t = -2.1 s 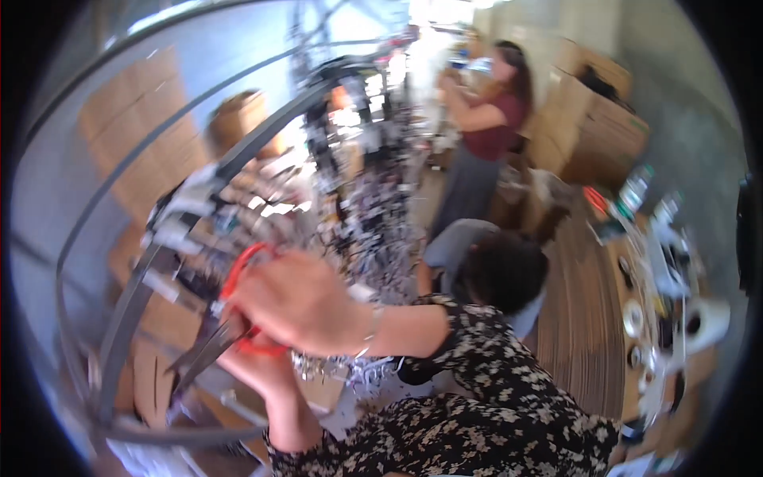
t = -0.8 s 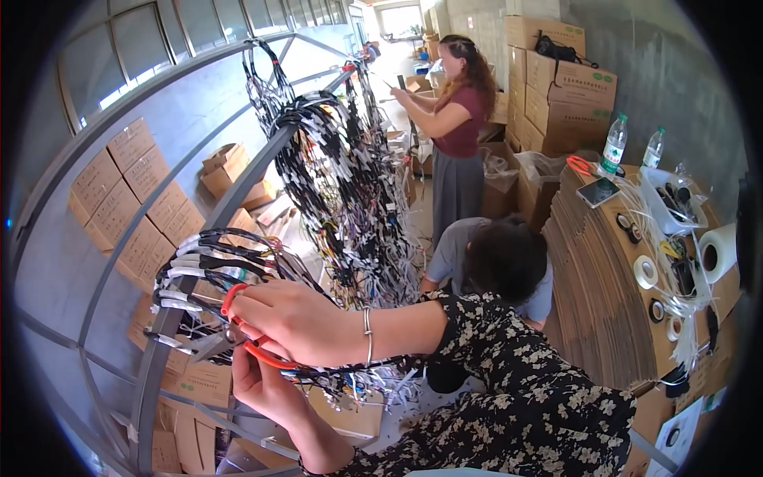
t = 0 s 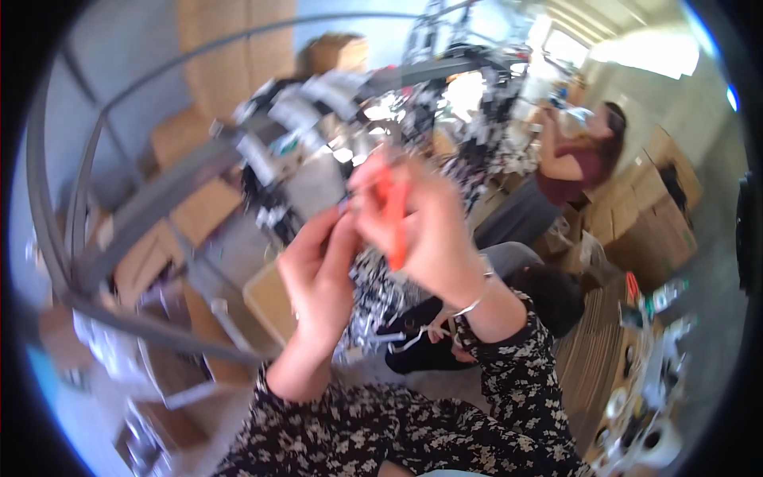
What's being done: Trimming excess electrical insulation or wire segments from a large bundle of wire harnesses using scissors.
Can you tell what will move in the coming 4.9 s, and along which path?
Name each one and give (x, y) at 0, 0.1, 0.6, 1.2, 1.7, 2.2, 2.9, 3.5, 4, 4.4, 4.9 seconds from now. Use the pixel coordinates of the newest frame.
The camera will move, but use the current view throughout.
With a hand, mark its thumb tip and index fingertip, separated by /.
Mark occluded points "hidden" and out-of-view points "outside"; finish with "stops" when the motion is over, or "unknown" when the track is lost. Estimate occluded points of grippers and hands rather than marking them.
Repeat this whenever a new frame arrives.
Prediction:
orange-handled scissors: (391, 191) (421, 164) (469, 192) (461, 220) (446, 249) (431, 275) (425, 265) (394, 267) (425, 254) (421, 224) (410, 239)
black taped wire harness: (352, 197) (359, 191) (385, 198) (419, 200) (407, 236) (383, 267) (386, 261) (359, 241) (398, 306) (396, 272) (366, 237)
left hand: (346, 220)/(352, 206) (361, 211)/(368, 200) (361, 214)/(364, 196) (398, 203)/(395, 188) (423, 231)/(449, 188) (404, 191)/(401, 175) (389, 222)/(395, 206) (407, 207)/(401, 190) (387, 231)/(389, 214) (380, 228)/(396, 216) (400, 227)/(361, 216)
right hand: (361, 202)/(364, 188) (374, 187)/(375, 174) (406, 202)/(413, 181) (409, 230)/(423, 208) (398, 264)/(411, 228) (385, 284)/(396, 261) (389, 273)/(401, 256) (360, 278)/(379, 239) (385, 268)/(399, 241) (385, 248)/(390, 228) (366, 260)/(380, 239)

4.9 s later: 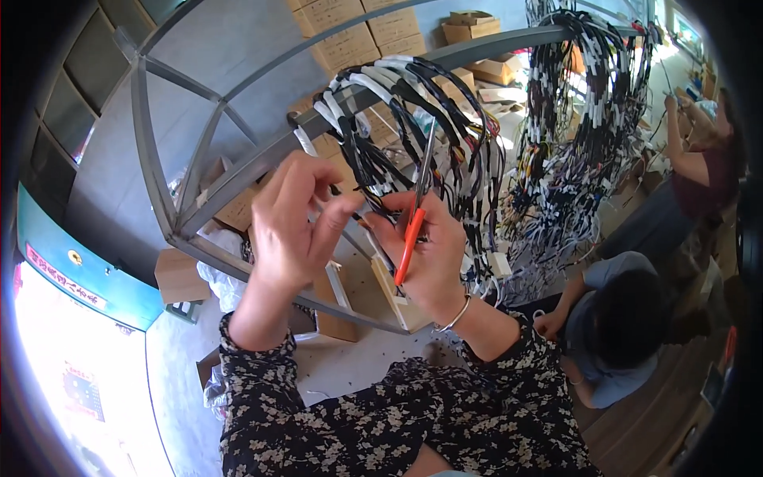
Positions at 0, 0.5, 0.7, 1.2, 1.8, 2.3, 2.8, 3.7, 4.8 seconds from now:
orange-handled scissors: (418, 207) (420, 202) (419, 206) (395, 154) (382, 142) (384, 136) (384, 142) (377, 143) (481, 172)
black taped wire harness: (372, 200) (366, 194) (362, 191) (360, 196) (358, 172) (364, 195) (353, 185) (356, 200) (423, 180)
left hand: (365, 190)/(336, 180) (368, 189)/(348, 205) (367, 200)/(347, 217) (363, 214)/(355, 217) (374, 211)/(358, 216) (370, 215)/(356, 227) (347, 199)/(363, 216) (361, 222)/(358, 243) (362, 278)/(346, 254)
right hand: (369, 220)/(387, 204) (370, 210)/(383, 196) (374, 215)/(384, 203) (367, 180)/(369, 170) (349, 180)/(371, 177) (342, 174)/(366, 179) (350, 174)/(371, 183) (343, 184)/(360, 195) (443, 191)/(436, 179)

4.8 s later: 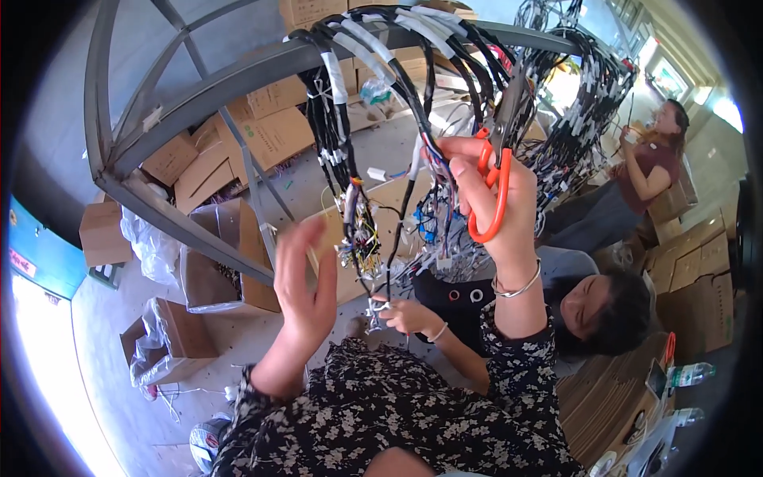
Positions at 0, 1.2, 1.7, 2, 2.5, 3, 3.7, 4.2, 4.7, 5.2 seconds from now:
orange-handled scissors: (498, 155) (441, 156) (424, 155) (454, 177) (511, 218) (471, 276) (464, 281) (463, 275) (463, 275) (472, 266)
black taped wire harness: (432, 149) (391, 146) (385, 153) (393, 157) (433, 171) (426, 198) (429, 208) (429, 204) (432, 203) (439, 199)
left hand: (331, 251)/(316, 221) (315, 192)/(247, 149) (342, 179)/(335, 175) (364, 216)/(385, 178) (428, 202)/(423, 152) (421, 210)/(416, 176) (419, 222)/(415, 182) (423, 218)/(419, 179) (424, 215)/(421, 178) (433, 215)/(428, 184)
right hand: (455, 165)/(444, 150) (409, 171)/(425, 163) (414, 178)/(425, 164) (423, 174)/(426, 161) (469, 217)/(479, 228) (435, 301)/(455, 299) (426, 309)/(437, 275) (424, 296)/(443, 288) (424, 290)/(445, 280) (432, 273)/(461, 273)

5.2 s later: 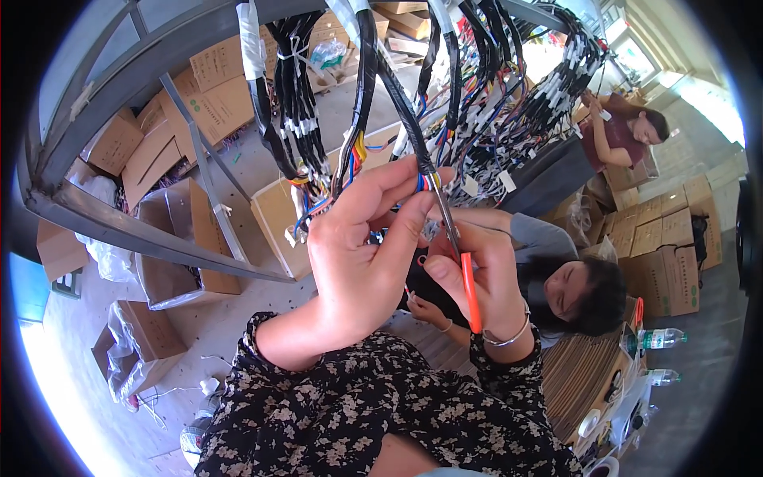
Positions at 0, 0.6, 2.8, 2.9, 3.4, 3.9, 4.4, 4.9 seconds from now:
orange-handled scissors: (461, 254) (460, 245) (548, 210) (479, 194) (450, 198) (458, 192) (452, 220) (471, 170)
black taped wire harness: (428, 179) (416, 185) (417, 188) (419, 183) (413, 185) (394, 173) (387, 187) (385, 175)
left hand: (421, 200)/(412, 160) (400, 206)/(394, 162) (405, 206)/(398, 174) (417, 207)/(400, 173) (409, 193)/(395, 194) (372, 168)/(365, 169) (400, 210)/(375, 191) (391, 201)/(370, 174)
right hand: (417, 266)/(446, 260) (412, 261)/(451, 263) (495, 189)/(484, 218) (436, 202)/(436, 164) (397, 200)/(413, 180) (393, 197)/(400, 186) (409, 216)/(407, 187) (418, 177)/(415, 163)

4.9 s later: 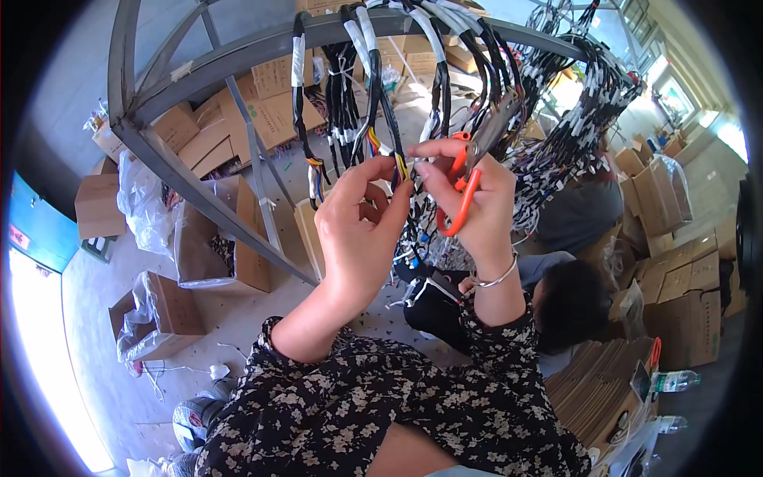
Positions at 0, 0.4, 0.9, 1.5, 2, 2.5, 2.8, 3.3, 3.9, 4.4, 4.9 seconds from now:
orange-handled scissors: (470, 167) (449, 193) (458, 142) (460, 159) (452, 130) (456, 141) (447, 127) (462, 158) (479, 244) (450, 257) (480, 276)
black taped wire harness: (402, 167) (407, 160) (414, 162) (408, 164) (405, 166) (390, 166) (377, 170) (395, 162) (383, 149) stops
left hand: (404, 187)/(390, 165) (406, 191)/(394, 170) (413, 188)/(395, 166) (409, 182)/(393, 168) (402, 181)/(397, 170) (387, 179)/(390, 164) (379, 181)/(382, 166) (397, 171)/(388, 165) (420, 271)/(436, 251) (338, 265)/(338, 261) (459, 206)/(446, 139)
right hand: (427, 170)/(424, 158) (417, 172)/(422, 165) (422, 154)/(426, 149) (415, 155)/(416, 150) (414, 147)/(405, 144) (396, 172)/(397, 130) (394, 171)/(394, 144) (417, 165)/(429, 149) (434, 263)/(440, 231) (416, 285)/(410, 271) (453, 277)/(448, 260)

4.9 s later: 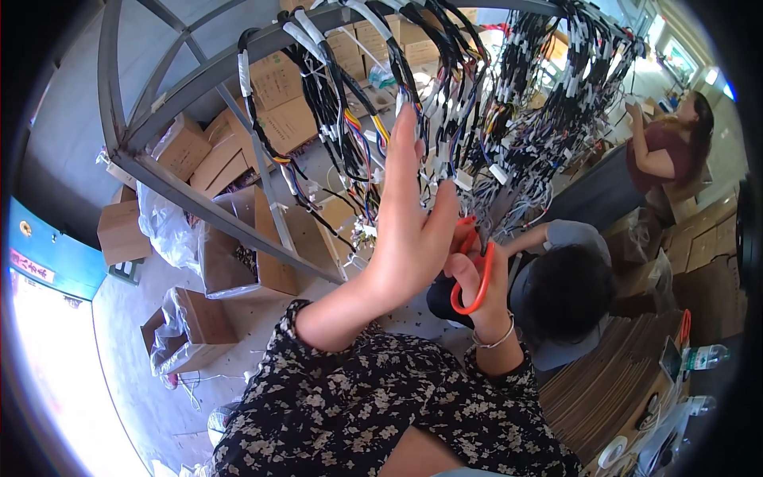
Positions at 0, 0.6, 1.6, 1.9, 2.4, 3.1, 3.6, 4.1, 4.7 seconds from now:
orange-handled scissors: (472, 256) (473, 269) (446, 211) (443, 215) (435, 206) (440, 207) (439, 202) (427, 196) (425, 190)
black taped wire harness: (417, 117) (418, 112) (398, 145) stops
left hand: (437, 185)/(410, 119) (451, 166)/(411, 109) (410, 156)/(406, 129) (399, 159)/(406, 132) (388, 156)/(399, 125) stops
right hand: (441, 260)/(439, 242) (444, 246)/(441, 252) (412, 229)/(433, 242) (412, 233)/(431, 247) (407, 223)/(430, 242) (410, 225)/(439, 247) (409, 219)/(436, 241) (401, 203)/(411, 233) (419, 184)/(427, 251)

